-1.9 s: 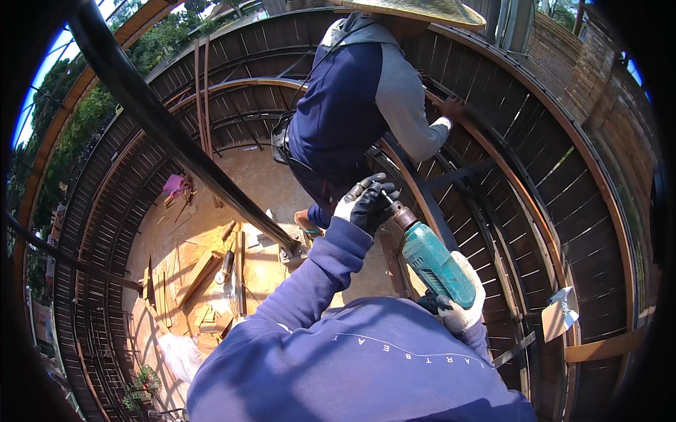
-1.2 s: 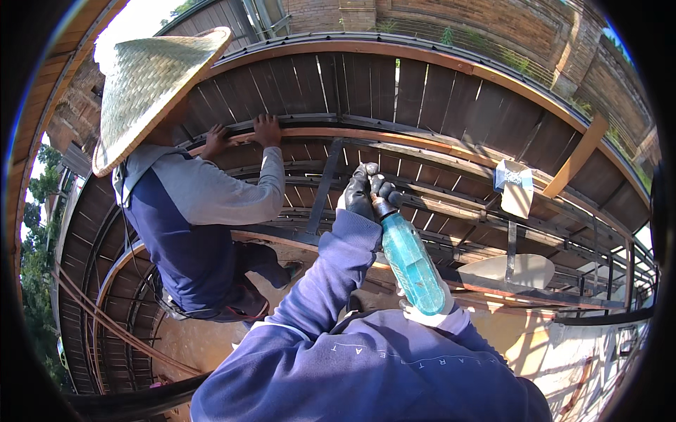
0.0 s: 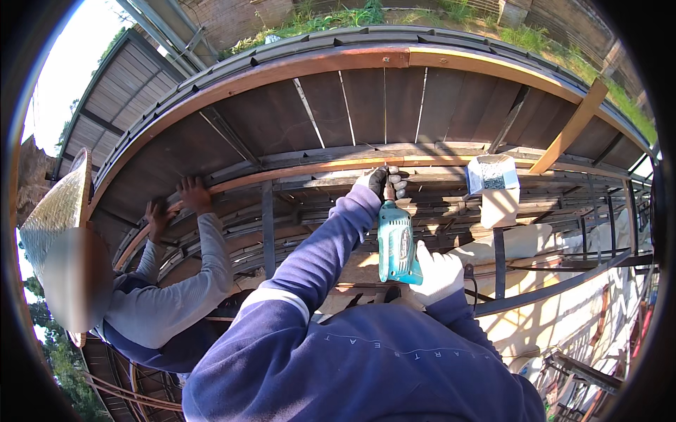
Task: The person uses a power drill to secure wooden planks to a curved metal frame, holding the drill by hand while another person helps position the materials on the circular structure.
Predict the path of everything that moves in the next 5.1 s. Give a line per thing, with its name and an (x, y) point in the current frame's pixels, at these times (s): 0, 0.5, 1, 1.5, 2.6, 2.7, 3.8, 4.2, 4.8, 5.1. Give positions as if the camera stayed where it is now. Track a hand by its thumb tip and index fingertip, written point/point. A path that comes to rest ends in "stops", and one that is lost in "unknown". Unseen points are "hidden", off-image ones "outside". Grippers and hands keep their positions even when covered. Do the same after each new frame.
left hand: (384, 165)/(393, 169) (383, 166)/(393, 171) (395, 224)/(406, 225) (396, 230)/(404, 223) (400, 229)/(405, 215) (400, 228)/(405, 214) (401, 226)/(408, 214) (402, 224)/(406, 211) (399, 217)/(406, 208) (396, 226)/(402, 217)
right hand: (416, 271)/(423, 244) (412, 270)/(421, 244) (411, 272)/(422, 247) (406, 273)/(418, 248) (396, 276)/(413, 249) (397, 277)/(413, 250) (399, 273)/(412, 254) (399, 271)/(412, 251) (407, 264)/(421, 247) (399, 271)/(410, 259)

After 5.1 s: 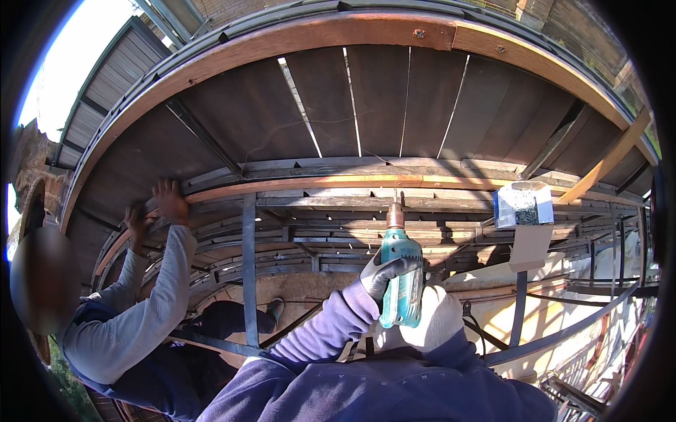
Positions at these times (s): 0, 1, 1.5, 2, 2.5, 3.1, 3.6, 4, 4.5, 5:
teal power drill: (400, 272) (510, 371) (534, 336) (535, 328) (524, 335) (464, 362) (374, 409) (373, 419) (360, 418) (363, 405)
left hand: (406, 265)/(413, 250) (511, 203)/(512, 197) (518, 192)/(512, 185) (528, 194)/(521, 181) (426, 394)/(435, 383) outside/(360, 402) (267, 383)/(284, 383) (302, 400)/(305, 381) (270, 369)/(273, 358) (288, 359)/(293, 357)
right hand: (403, 316)/(418, 302) (493, 391)/(521, 357) (523, 359)/(540, 326) (522, 349)/(540, 316) (517, 347)/(528, 318) (454, 377)/(465, 348) outside/(380, 390) outside/(383, 398) outside/(359, 392) outside/(359, 384)

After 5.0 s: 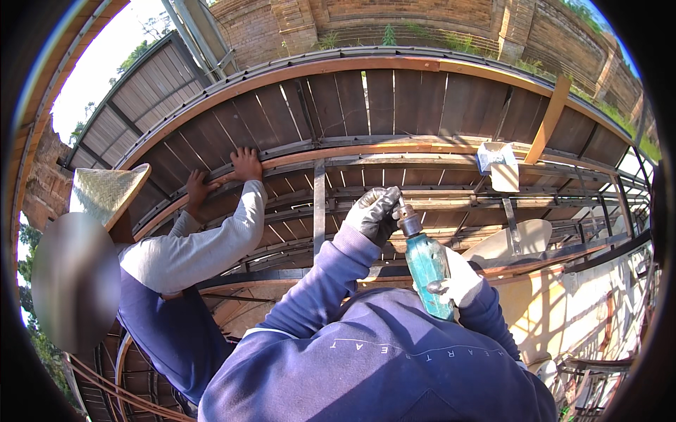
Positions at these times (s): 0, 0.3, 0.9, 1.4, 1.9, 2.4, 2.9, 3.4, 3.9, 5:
teal power drill: (427, 269) (428, 266) (420, 272) (412, 267) (371, 243) (345, 210) (350, 208) stops
small metal screw: (399, 193) (403, 177) (376, 196) (370, 193) (354, 186) (340, 165) (346, 167) (336, 156) stops
left hand: (388, 194)/(390, 195) (386, 208)/(393, 198) (366, 190)/(380, 189) (363, 188)/(375, 188) (350, 181)/(358, 185) (338, 162)/(344, 165) (344, 165)/(350, 166) (348, 192)/(355, 190) stops
right hand: (424, 290)/(419, 255) (425, 287)/(421, 251) (422, 291)/(411, 261) (410, 281)/(404, 255) (379, 272)/(383, 228) (357, 243)/(360, 213) (357, 233)/(363, 217) (356, 231)/(362, 209) (346, 233)/(359, 208) (349, 233)/(360, 197)

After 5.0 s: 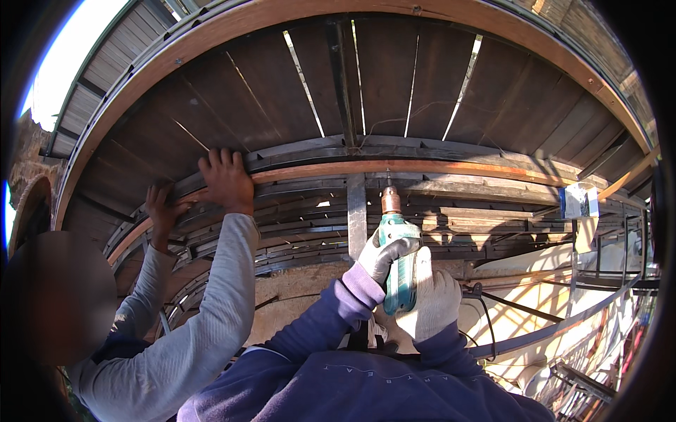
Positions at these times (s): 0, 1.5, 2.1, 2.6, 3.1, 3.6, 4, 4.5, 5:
teal power drill: (398, 258) (400, 256) (399, 258) (399, 258) (400, 258) (399, 250) (406, 283) (519, 356) (595, 338)
left hand: (405, 247)/(408, 227) (409, 241)/(411, 224) (410, 247)/(410, 230) (409, 245)/(410, 227) (410, 244)/(412, 227) (408, 236)/(412, 220) (415, 269)/(418, 251) (529, 355)/(534, 313) (571, 202)/(566, 193)
right hand: (398, 299)/(424, 254) (399, 295)/(425, 253) (390, 301)/(420, 269) (402, 291)/(427, 251) (393, 297)/(412, 273) (399, 292)/(418, 264) (398, 322)/(421, 291) (499, 401)/(541, 304) (600, 354)/(589, 325)

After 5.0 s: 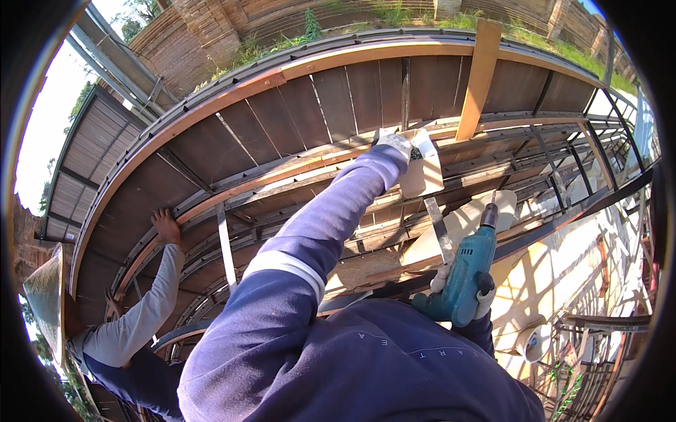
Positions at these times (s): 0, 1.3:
teal power drill: (468, 274) (398, 266)
left hand: (408, 157)/(405, 152) (297, 242)/(301, 238)
right hand: (485, 291)/(454, 262) (402, 266)/(385, 259)

